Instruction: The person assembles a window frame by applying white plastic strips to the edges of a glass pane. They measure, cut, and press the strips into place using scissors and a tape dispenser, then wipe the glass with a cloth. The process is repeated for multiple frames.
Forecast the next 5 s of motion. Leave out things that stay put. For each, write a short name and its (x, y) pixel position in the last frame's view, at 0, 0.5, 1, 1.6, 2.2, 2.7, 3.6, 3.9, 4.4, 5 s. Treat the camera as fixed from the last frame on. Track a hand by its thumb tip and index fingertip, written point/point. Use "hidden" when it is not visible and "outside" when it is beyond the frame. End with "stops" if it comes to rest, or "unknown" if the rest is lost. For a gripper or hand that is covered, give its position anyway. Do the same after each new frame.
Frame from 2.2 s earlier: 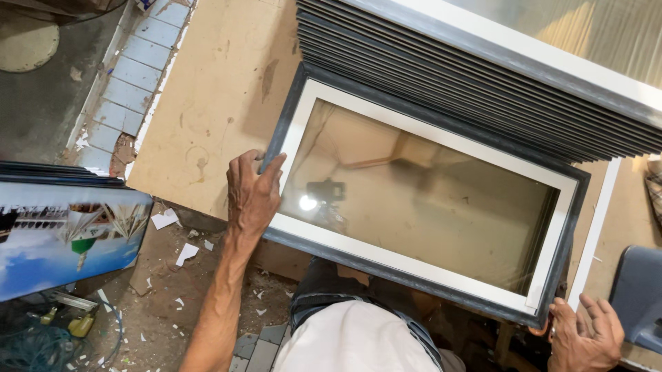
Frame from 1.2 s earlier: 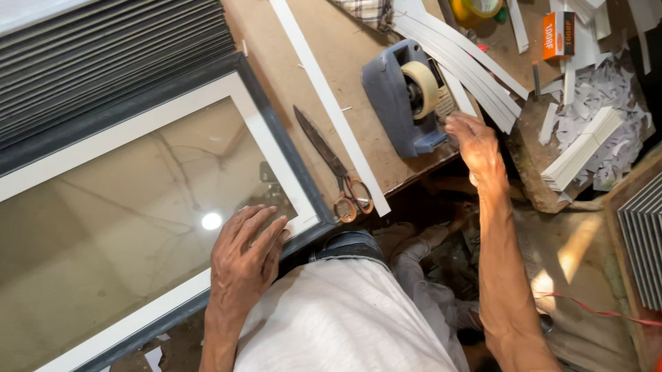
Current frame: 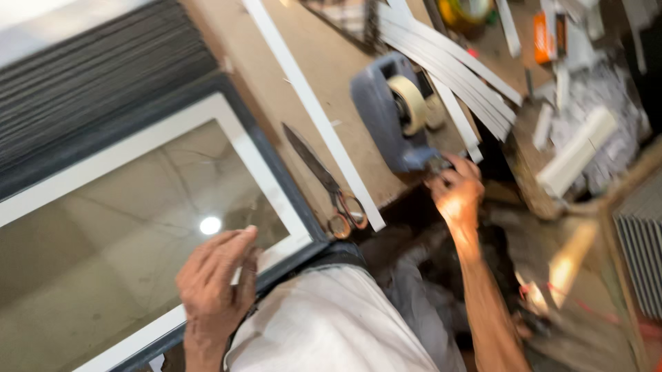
small piece of clear tape: (435, 169) (332, 168) (285, 146) (291, 83) (263, 104) (254, 95) (248, 95) (252, 93) stops
left hand: (256, 244)/(255, 228) (323, 181)/(316, 163) (267, 157)/(269, 158) (251, 136)/(227, 109) (257, 135)/(229, 109) (254, 134)/(216, 109) stops
right hand: (438, 167)/(443, 152) (377, 171)/(329, 159) (298, 145)/(290, 130) (299, 86)/(296, 76) (281, 101)/(266, 99) (261, 96)/(251, 89) (252, 84)/(235, 85) (257, 79)/(241, 77) (255, 99)/(253, 93) (256, 86)/(246, 83)

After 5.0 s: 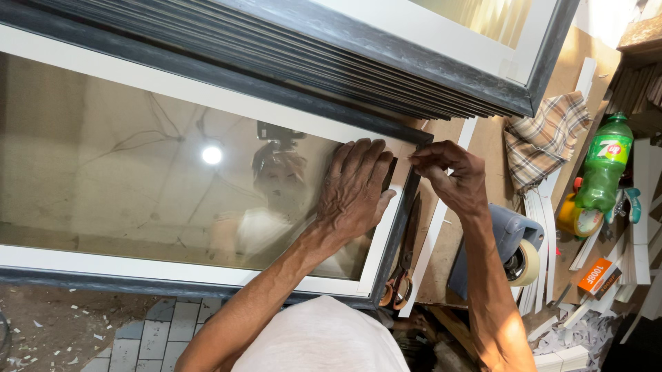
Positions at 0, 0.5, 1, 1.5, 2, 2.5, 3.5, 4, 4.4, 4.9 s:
small piece of clear tape: (408, 157) (403, 150) (397, 148) (399, 151) (399, 151) hidden hidden hidden hidden hidden
small piece of clear tape: hidden hidden hidden hidden hidden hidden hidden (489, 350) outside outside
left hand: (395, 195)/(386, 155) (394, 195)/(389, 158) (391, 194)/(395, 157) (386, 194)/(394, 150) (392, 201)/(400, 151) (381, 215)/(391, 149) (380, 309)/(399, 289) (394, 338)/(420, 318) outside (414, 362)/(415, 356)
right hand: (426, 161)/(420, 153) (417, 149)/(411, 145) (409, 149)/(408, 144) (484, 197)/(509, 175) (453, 282)/(465, 271) (503, 341)/(510, 331) (484, 319)/(484, 314) (462, 323)/(465, 320) (446, 371)/(454, 356) outside/(420, 344)

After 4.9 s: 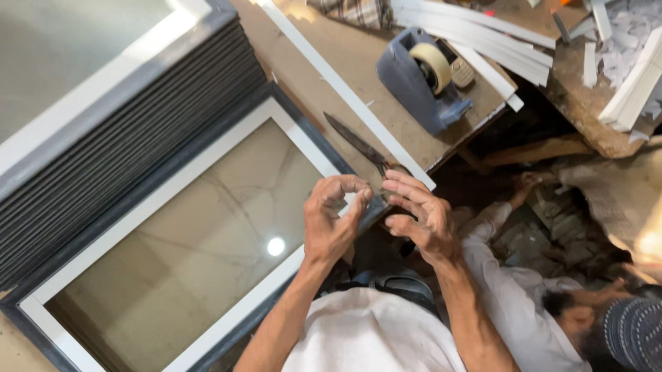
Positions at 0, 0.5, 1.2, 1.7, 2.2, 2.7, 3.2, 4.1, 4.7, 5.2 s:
small piece of clear tape: (375, 194) (388, 205) (353, 226) (340, 217) (340, 217) (340, 217) (340, 217) hidden hidden hidden
small piece of clear tape: hidden hidden hidden hidden hidden hidden hidden (433, 153) (179, 337) outside
left hand: (365, 195)/(361, 191) (330, 205)/(344, 181) (333, 232)/(343, 206) (334, 236)/(353, 225) (347, 224)/(343, 218) (340, 232)/(331, 217) (358, 231)/(334, 213) (353, 228)/(339, 211) (149, 362)/(136, 364) outside
right hand: (391, 221)/(386, 186) (400, 217)/(398, 212) (367, 239)/(359, 229) (376, 249)/(369, 235) (434, 262)/(433, 245) (486, 126)/(481, 116) (455, 120)/(453, 119) (452, 170)/(439, 163) (213, 320)/(187, 304) (88, 332)/(67, 291)

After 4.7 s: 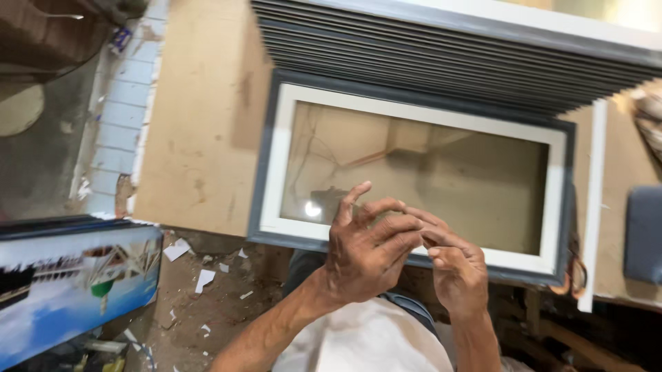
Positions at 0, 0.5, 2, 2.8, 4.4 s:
small piece of clear tape: (423, 239) (194, 116) (272, 103) (267, 100) hidden
left hand: (412, 239)/(412, 233) (192, 123)/(184, 118) (265, 89)/(267, 93) (268, 114)/(267, 102) unknown
right hand: (431, 247)/(421, 218) (263, 162)/(275, 120) (252, 166)/(269, 125) (254, 166)/(267, 123) outside

